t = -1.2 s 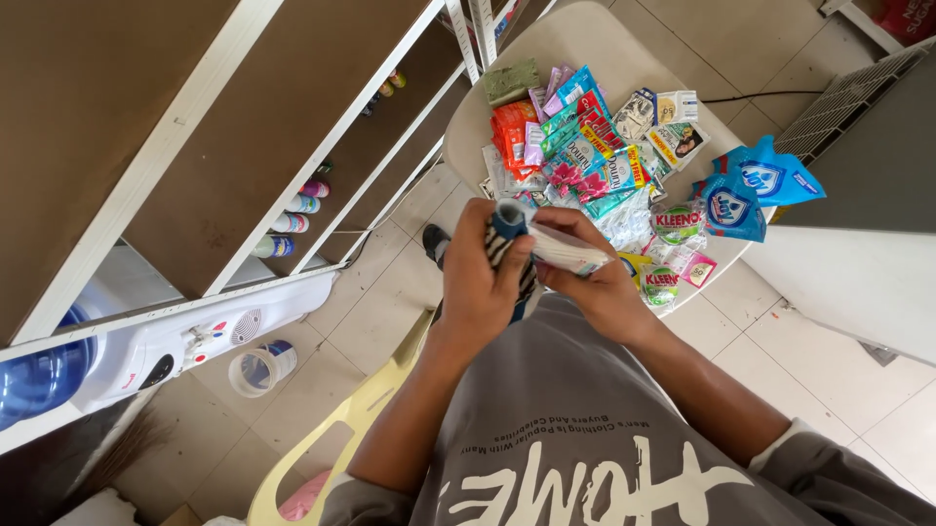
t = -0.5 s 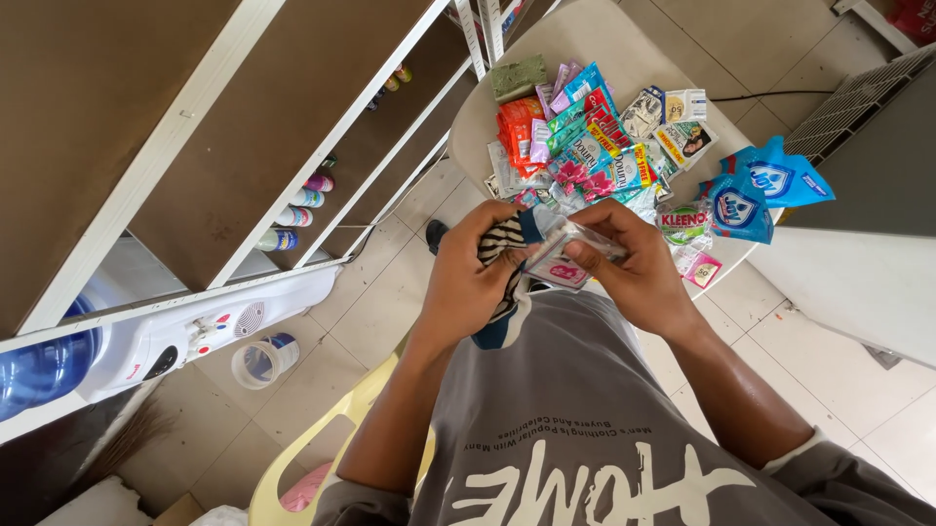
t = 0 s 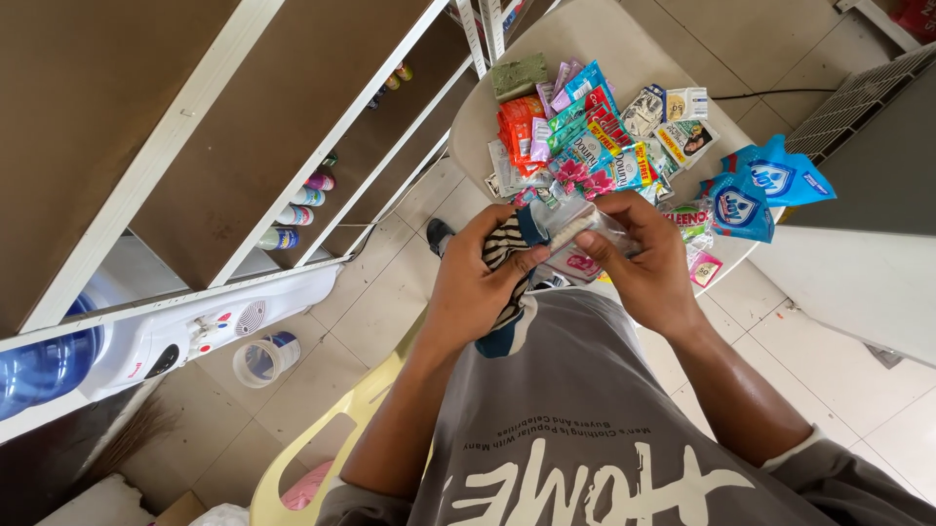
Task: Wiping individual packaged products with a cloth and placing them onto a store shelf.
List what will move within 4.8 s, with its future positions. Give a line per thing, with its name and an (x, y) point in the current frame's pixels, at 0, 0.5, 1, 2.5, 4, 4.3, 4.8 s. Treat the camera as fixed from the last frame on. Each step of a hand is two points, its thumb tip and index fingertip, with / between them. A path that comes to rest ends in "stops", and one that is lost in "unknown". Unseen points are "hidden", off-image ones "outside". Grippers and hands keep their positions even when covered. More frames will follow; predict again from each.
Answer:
striped cloth with blue trim: (507, 270) (501, 279) (480, 241) (526, 256) (517, 266) (514, 273) (427, 254)
clear packet of cotton swabs: (573, 244) (550, 252) (563, 234) (549, 190) (568, 200) (565, 197) (535, 223)
left hand: (546, 249)/(530, 222) (506, 220)/(506, 228) (485, 234)/(465, 200) (580, 293)/(584, 220) (555, 297)/(577, 241) (547, 307)/(572, 253) (454, 279)/(438, 254)
right hand: (576, 242)/(583, 221) (549, 316)/(517, 256) (568, 251)/(560, 212) (640, 218)/(559, 208) (628, 203)/(560, 195) (637, 193)/(568, 180) (598, 202)/(519, 195)

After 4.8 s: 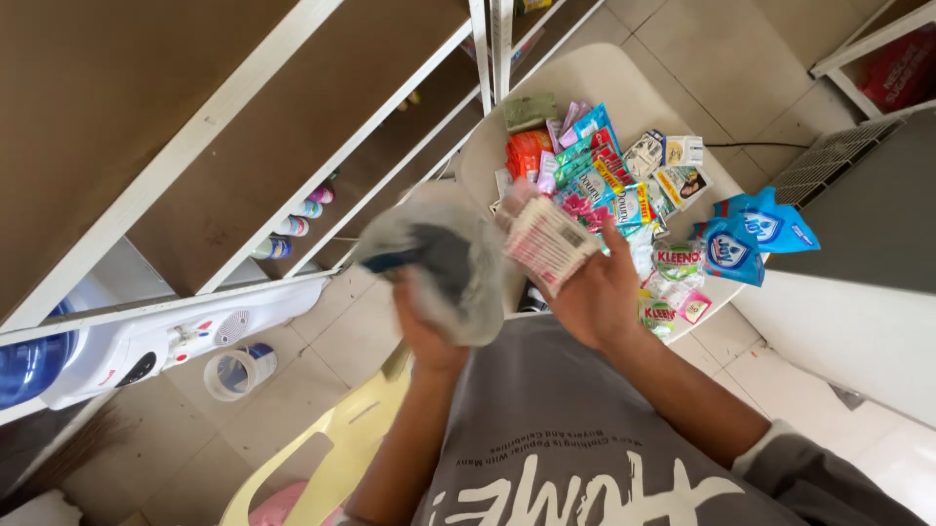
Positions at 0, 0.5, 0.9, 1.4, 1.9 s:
striped cloth with blue trim: (434, 260) (478, 230) (385, 165) (336, 162) (319, 162)
clear packet of cotton swabs: (547, 238) (493, 228) (447, 219) (414, 197) (419, 179)
left hand: (459, 286)/(445, 261) (525, 272)/(521, 197) (397, 174)/(381, 128) (352, 163)/(329, 125) (305, 143)/(326, 141)
right hand: (611, 223)/(533, 211) (570, 205)/(502, 193) (443, 215)/(426, 184) (401, 194)/(390, 153) (419, 193)/(444, 161)

